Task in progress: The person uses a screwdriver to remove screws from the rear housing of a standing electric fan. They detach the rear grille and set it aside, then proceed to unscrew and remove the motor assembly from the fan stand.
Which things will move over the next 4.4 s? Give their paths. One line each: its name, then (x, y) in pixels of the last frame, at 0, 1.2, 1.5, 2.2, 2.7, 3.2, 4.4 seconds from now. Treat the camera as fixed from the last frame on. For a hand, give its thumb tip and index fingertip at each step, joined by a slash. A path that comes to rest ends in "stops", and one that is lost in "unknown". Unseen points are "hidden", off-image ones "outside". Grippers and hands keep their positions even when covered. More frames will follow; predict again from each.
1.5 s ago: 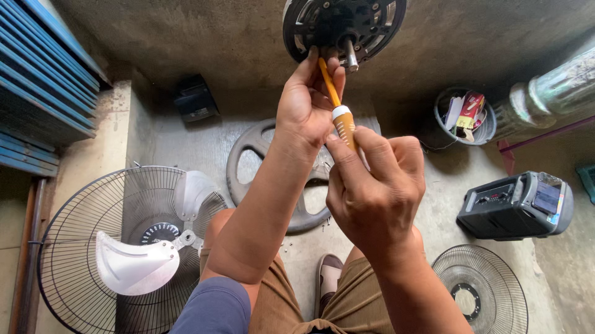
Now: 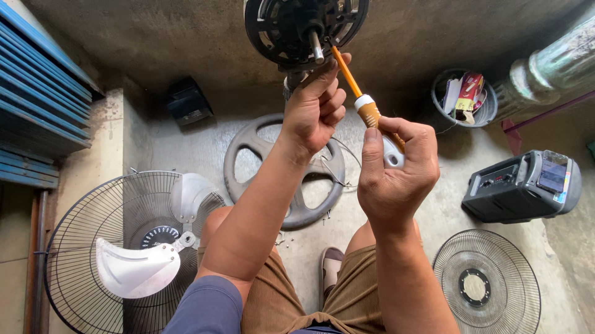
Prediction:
orange and white screwdriver: (365, 105) (361, 93) (353, 94) (365, 96) (360, 95) (361, 94) (361, 99)
left hand: (331, 62)/(347, 58) (336, 70)/(365, 74) (337, 69)/(362, 76) (350, 66)/(367, 84) (339, 61)/(357, 75) (332, 58)/(354, 70) (338, 62)/(351, 67)
right hand: (373, 128)/(383, 123) (363, 113)/(376, 104) (361, 123)/(368, 90) (371, 124)/(388, 107) (342, 146)/(390, 99) (367, 132)/(360, 110) (366, 145)/(369, 120)

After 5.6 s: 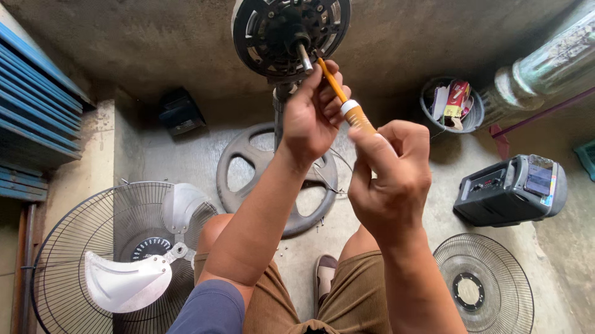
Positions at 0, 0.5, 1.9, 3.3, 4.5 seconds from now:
orange and white screwdriver: (350, 109) (356, 105) (371, 101) (362, 82) (350, 74)
left hand: (315, 69)/(332, 70) (307, 61)/(321, 54) (330, 71)/(359, 64) (259, 65)/(260, 51) (324, 97)/(340, 96)
right hand: (362, 146)/(355, 128) (372, 149)/(381, 111) (379, 131)/(389, 113) (390, 104)/(368, 91) (364, 97)/(354, 78)

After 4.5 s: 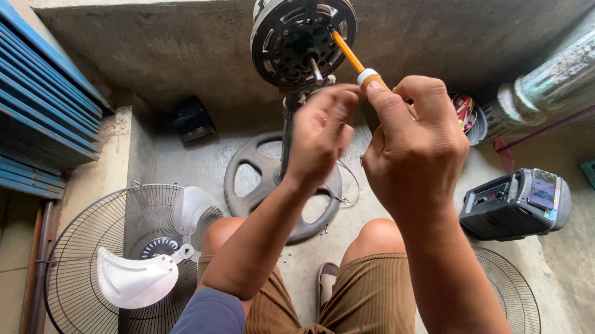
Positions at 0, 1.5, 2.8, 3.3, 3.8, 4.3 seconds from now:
left hand: (341, 100)/(355, 100) (355, 79)/(391, 73) (350, 74)/(378, 74) (358, 73)/(384, 78) (367, 78)/(389, 77) (341, 67)/(375, 64)
right hand: (380, 100)/(372, 83) (384, 127)/(403, 107) (392, 128)/(379, 117) (371, 149)/(413, 85) (384, 118)/(404, 108) (391, 119)/(406, 98)

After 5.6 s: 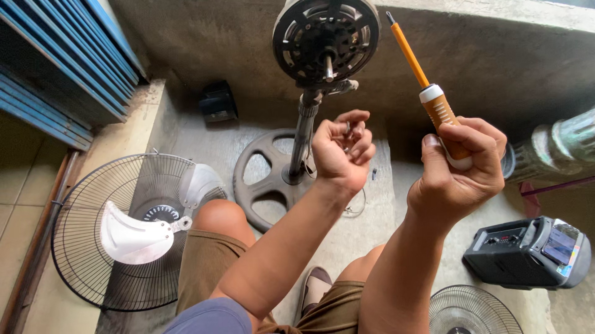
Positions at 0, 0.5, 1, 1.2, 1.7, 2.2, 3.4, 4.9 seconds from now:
orange and white screwdriver: (430, 94) (375, 112) (352, 103) (345, 100) (334, 93) (333, 87) (351, 89) (343, 94)
left hand: (342, 123)/(361, 115) (293, 93)/(320, 104) (318, 60)/(334, 56) (315, 57)/(332, 54) (285, 50)/(282, 43) (293, 56)/(292, 47) (300, 51)/(286, 29) (304, 50)/(294, 38)
right hand: (431, 135)/(441, 134) (383, 148)/(395, 147) (351, 141)/(363, 137) (342, 138)/(353, 134) (344, 118)/(360, 115) (335, 117)/(341, 105) (356, 122)/(374, 110) (349, 131)/(366, 103)

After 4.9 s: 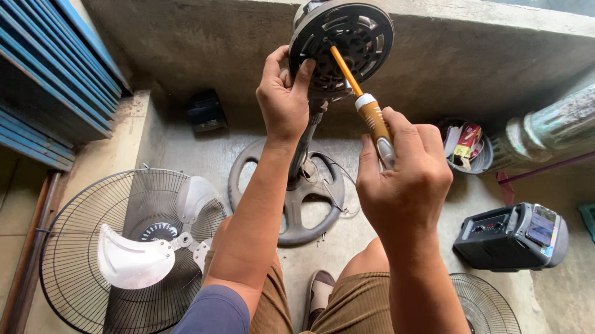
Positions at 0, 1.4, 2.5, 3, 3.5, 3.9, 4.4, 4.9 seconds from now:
orange and white screwdriver: (364, 102) (358, 92) (361, 94) (366, 95) (364, 96) (361, 101) (369, 99) (363, 103)
left hand: (314, 61)/(302, 50) (310, 65)/(298, 44) (307, 65)/(300, 42) (308, 69)/(309, 59) (308, 78)/(304, 69) (308, 79)/(304, 62) stops
right hand: (371, 137)/(388, 110) (373, 128)/(359, 95) (362, 133)/(379, 98) (372, 120)/(387, 98) (382, 138)/(372, 107) (358, 147)/(386, 113) (383, 123)/(398, 101) (363, 146)/(381, 116)

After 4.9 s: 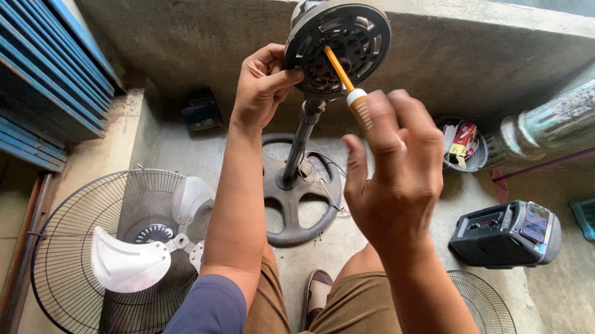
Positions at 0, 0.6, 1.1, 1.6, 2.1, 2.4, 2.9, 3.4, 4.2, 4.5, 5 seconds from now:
orange and white screwdriver: (356, 96) (365, 120) (368, 191) (363, 213) hidden hidden hidden (352, 242) (446, 202) (364, 209) (336, 204)
round black plastic motor cover: (337, 49) (337, 61) (366, 119) (368, 155) (360, 180) (347, 183) (327, 184) (337, 179) (329, 175) (317, 213) (306, 250)
left hand: (299, 73)/(296, 56) (299, 87)/(295, 72) (325, 139)/(323, 127) (322, 177)/(330, 167) (331, 203)/(336, 203) (329, 211)/(335, 209) (332, 226)/(343, 222) (332, 216)/(353, 213) (317, 185)/(323, 175) (315, 206)/(314, 199) (311, 245)/(312, 241)
right hand: (357, 140)/(374, 110) (371, 155)/(385, 132) (360, 211)/(369, 193) (353, 222)/(359, 193) (354, 217)/(349, 210) (354, 221)/(379, 199) (342, 220)/(342, 201) (362, 194)/(353, 199) (422, 167)/(417, 169) (356, 212)/(357, 211) (329, 206)/(343, 207)

